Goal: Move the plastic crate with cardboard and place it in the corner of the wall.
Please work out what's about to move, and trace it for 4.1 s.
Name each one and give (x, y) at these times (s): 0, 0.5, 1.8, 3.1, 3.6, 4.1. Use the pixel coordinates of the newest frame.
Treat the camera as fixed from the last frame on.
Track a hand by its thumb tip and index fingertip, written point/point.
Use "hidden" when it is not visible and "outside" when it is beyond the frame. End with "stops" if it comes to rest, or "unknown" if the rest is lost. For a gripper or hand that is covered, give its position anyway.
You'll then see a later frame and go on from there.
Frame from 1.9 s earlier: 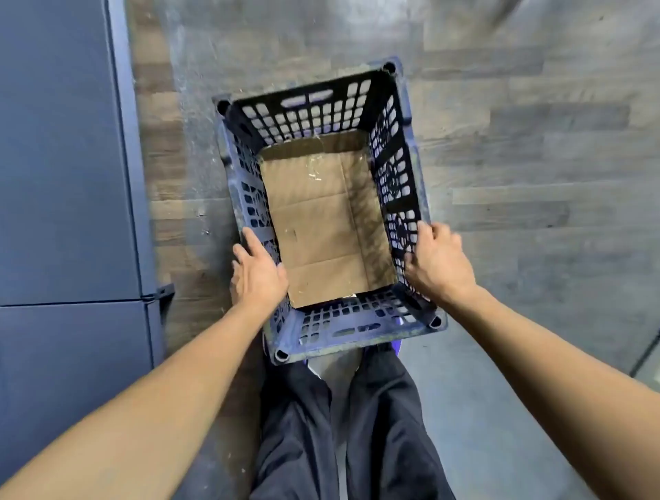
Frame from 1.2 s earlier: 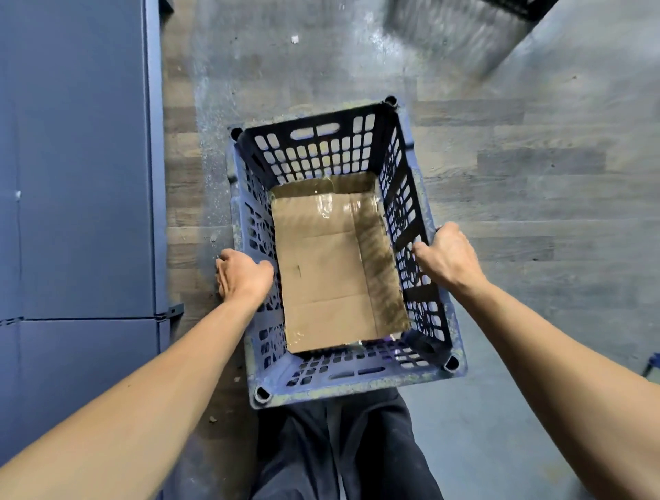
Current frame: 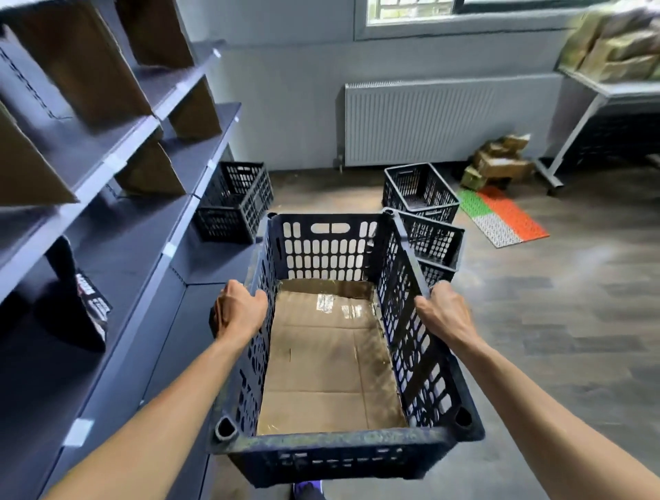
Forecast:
dark blue plastic crate lined with cardboard: (335, 347) (298, 288) (301, 169) (294, 108) (280, 97) (288, 88)
left hand: (254, 291)/(242, 300) (229, 235)/(221, 245) (251, 145)/(248, 145) (256, 94)/(256, 90) (250, 81)/(246, 78) (259, 79)/(255, 75)
right hand: (424, 300)/(429, 306) (383, 241)/(386, 244) (358, 139)/(362, 140) (333, 91)/(336, 95) (321, 81)/(323, 87) (321, 73)/(323, 77)

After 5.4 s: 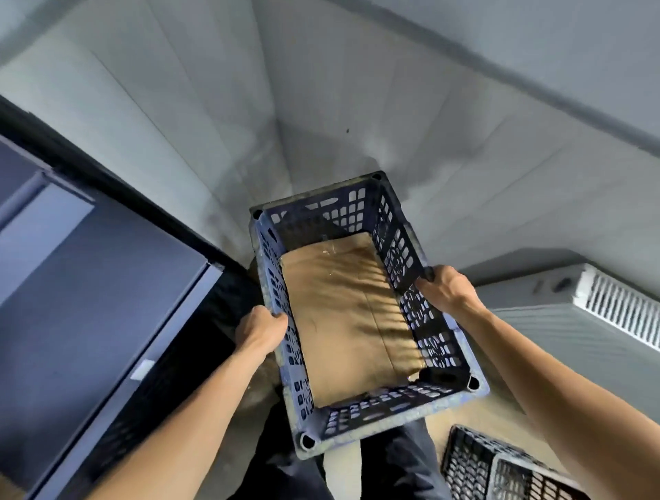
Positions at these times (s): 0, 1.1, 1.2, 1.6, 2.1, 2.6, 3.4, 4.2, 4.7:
dark blue plastic crate lined with cardboard: (353, 312) (354, 288) (354, 285) (349, 283) (354, 279) (357, 276) (366, 276) (366, 281) (366, 282)
left hand: (281, 313)/(276, 330) (327, 307)/(325, 314) (332, 305)/(330, 315) (351, 306)/(339, 322) (363, 310)/(344, 318) (349, 325)/(350, 311) (377, 329)/(373, 323) (372, 335)/(372, 325) (383, 350)/(384, 338)
right hand: (421, 281)/(432, 292) (386, 253)/(392, 257) (382, 254)/(389, 257) (391, 273)/(391, 260) (379, 323)/(375, 317) (366, 345)/(368, 333) (389, 335)/(389, 331) (385, 344)/(386, 337) (402, 364)/(404, 355)

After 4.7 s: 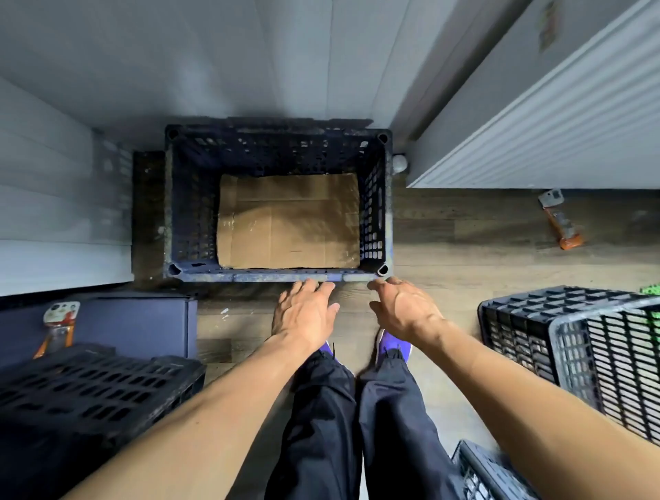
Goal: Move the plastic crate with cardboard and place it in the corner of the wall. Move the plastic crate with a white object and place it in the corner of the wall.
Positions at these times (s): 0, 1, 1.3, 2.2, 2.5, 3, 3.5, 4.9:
gray plastic crate with a white object: (493, 476) (493, 476) (493, 476) (493, 476) (493, 476) (493, 476) outside outside
left hand: (336, 299)/(330, 278) outside/(559, 480) outside outside outside outside outside outside
right hand: (374, 301)/(372, 283) outside/(566, 486) outside outside outside outside outside outside

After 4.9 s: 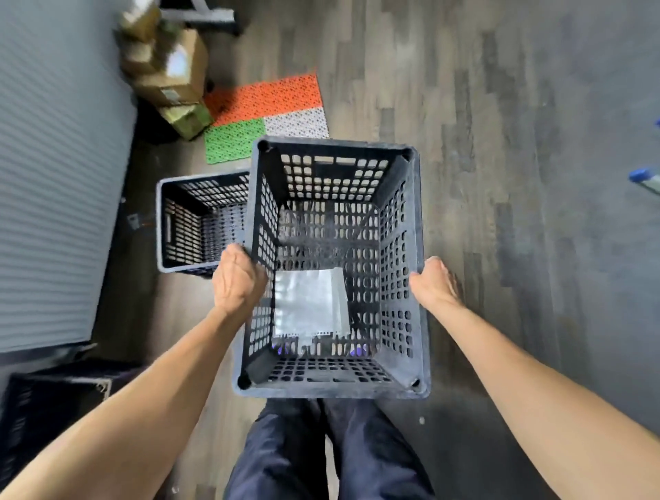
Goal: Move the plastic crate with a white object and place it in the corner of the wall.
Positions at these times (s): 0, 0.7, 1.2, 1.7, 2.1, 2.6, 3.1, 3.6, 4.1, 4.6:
gray plastic crate with a white object: (332, 268) (96, 332) outside outside outside outside outside outside outside outside
left hand: (249, 265)/(246, 261) outside outside outside outside outside outside outside outside outside
right hand: (420, 274)/(422, 278) (165, 253)/(181, 256) outside outside outside outside outside outside outside outside

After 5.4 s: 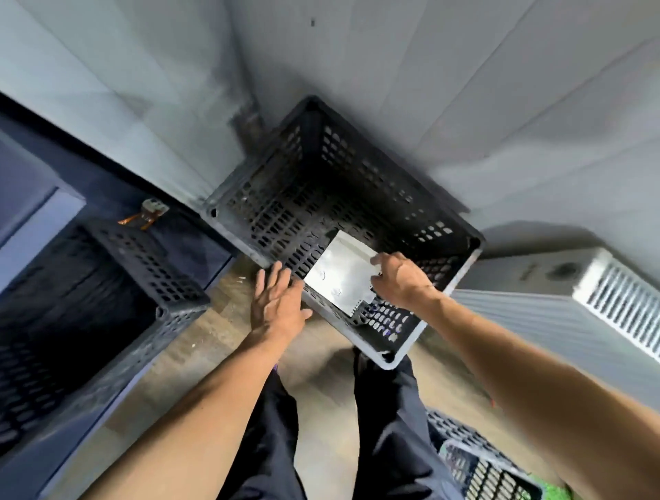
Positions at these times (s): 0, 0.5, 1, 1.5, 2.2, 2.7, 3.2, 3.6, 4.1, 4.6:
gray plastic crate with a white object: (338, 229) (343, 232) (339, 250) (331, 249) (324, 253) (329, 249) (335, 249) (343, 239) (348, 249) (347, 236)
left hand: (310, 308)/(303, 278) (308, 304)/(305, 284) (302, 291)/(301, 290) (295, 285)/(293, 282) (290, 277)/(290, 282) (292, 274)/(297, 276) (302, 283)/(302, 280) (309, 294)/(311, 281) (314, 309)/(318, 280) (255, 209)/(240, 165)
right hand: (378, 276)/(373, 257) (328, 323)/(336, 316) (334, 319)/(341, 322) (336, 319)/(343, 322) (343, 318)/(347, 313) (340, 316)/(348, 314) (340, 320)/(350, 311) (335, 315)/(353, 317) (320, 319)/(339, 303) (300, 254)/(310, 242)

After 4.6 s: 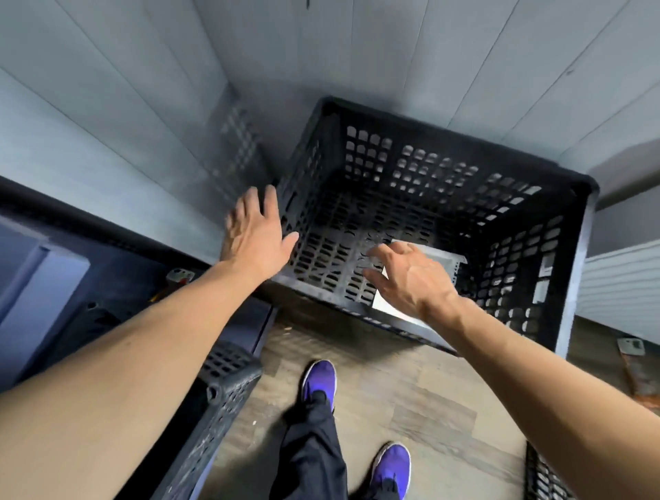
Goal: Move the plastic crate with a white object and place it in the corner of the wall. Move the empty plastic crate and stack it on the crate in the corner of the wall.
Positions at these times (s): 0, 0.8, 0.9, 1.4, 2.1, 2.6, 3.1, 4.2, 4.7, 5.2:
gray plastic crate with a white object: (418, 229) (424, 270) (422, 271) (408, 257) (378, 232) (375, 226) (375, 215) (364, 239) stops
left hand: (294, 231)/(265, 185) (328, 203)/(290, 139) (328, 206)/(291, 140) (327, 197)/(294, 141) (476, 357)/(463, 329) (477, 352)/(467, 334) (473, 354)/(465, 334) outside outside outside
right hand: (365, 268)/(371, 251) (424, 184)/(445, 124) (422, 183)/(447, 123) (436, 202)/(461, 148) (505, 331)/(512, 302) (513, 351)/(499, 314) (507, 371)/(505, 343) outside outside outside

